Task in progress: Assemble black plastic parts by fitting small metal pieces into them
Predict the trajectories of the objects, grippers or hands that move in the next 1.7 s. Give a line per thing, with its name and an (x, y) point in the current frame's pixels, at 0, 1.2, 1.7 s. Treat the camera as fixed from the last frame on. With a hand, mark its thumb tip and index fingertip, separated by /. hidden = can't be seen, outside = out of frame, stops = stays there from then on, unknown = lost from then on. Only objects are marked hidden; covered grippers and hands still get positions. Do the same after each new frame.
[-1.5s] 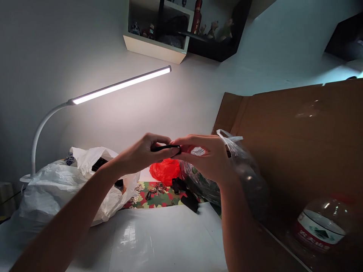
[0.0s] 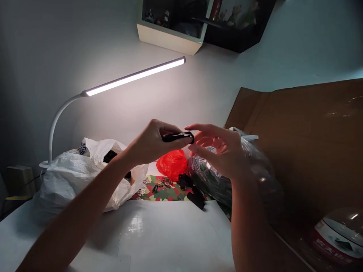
left hand: (193, 141)/(186, 147) (188, 140)/(173, 143) (187, 135)/(183, 124)
right hand: (186, 145)/(185, 131) (188, 136)/(186, 136) (189, 128)/(183, 127)

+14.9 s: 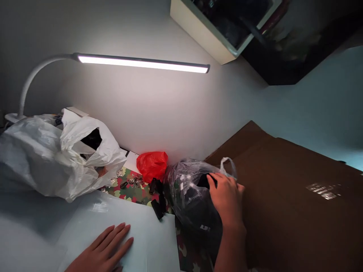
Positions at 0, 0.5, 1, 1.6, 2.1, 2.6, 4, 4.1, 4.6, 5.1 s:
black plastic part: (157, 209) (157, 212) (160, 212) (142, 228) (144, 237) (155, 229) (127, 200) (128, 201) (126, 203) (126, 206)
left hand: (123, 264)/(137, 240) (120, 271)/(136, 247) (119, 271)/(137, 246) (122, 267)/(140, 243) (122, 268)/(139, 243) (123, 270)/(139, 244) (133, 204)/(134, 203) (133, 203)/(133, 203) (131, 205)/(132, 205) (131, 208)/(132, 207)
right hand: (210, 175)/(208, 176) (156, 207)/(154, 200) (158, 212)/(160, 205) (155, 229)/(149, 213) (152, 235)/(145, 226) (158, 230)/(154, 222) (108, 238)/(105, 246) (76, 262)/(75, 264) (50, 268)/(59, 264) (53, 269)/(57, 262)

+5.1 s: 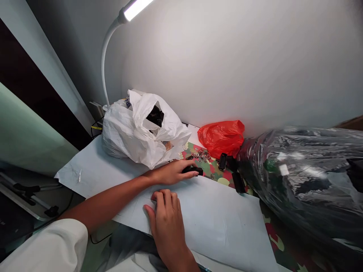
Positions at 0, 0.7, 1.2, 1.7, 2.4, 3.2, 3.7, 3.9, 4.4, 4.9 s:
small white label: hidden (152, 201) (193, 178) (199, 169) (193, 172) (193, 172) (192, 172) (192, 172) (192, 173) (192, 170)
left hand: (200, 174)/(199, 173) (199, 175)/(198, 174) (197, 178)/(198, 172) (195, 174)/(194, 169) (191, 175)/(191, 171) (193, 174)/(191, 172) (194, 175)/(190, 172) (194, 175)/(190, 173) (195, 176)/(193, 172) (194, 174)/(199, 165)
right hand: (150, 203)/(151, 200) (157, 202)/(148, 200) (196, 180)/(196, 181) (204, 165)/(205, 169) (198, 168)/(199, 172) (196, 168)/(197, 172) (197, 168)/(198, 173) (197, 168)/(197, 172) (197, 168)/(202, 168) (214, 165)/(215, 167)

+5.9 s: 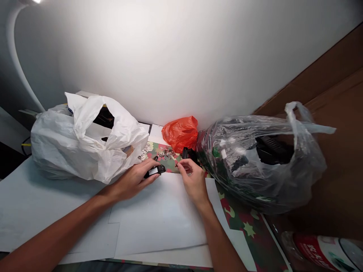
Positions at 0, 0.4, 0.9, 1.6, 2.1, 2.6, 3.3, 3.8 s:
small metal piece: (176, 162) (167, 171) (165, 171) (164, 172) stops
right hand: (178, 164)/(177, 166) (167, 168)/(168, 167) (166, 169)/(166, 168) (166, 168)/(166, 171) (165, 169)/(160, 172) (168, 167)/(161, 173) (164, 171)/(165, 177) (167, 171)/(167, 178)

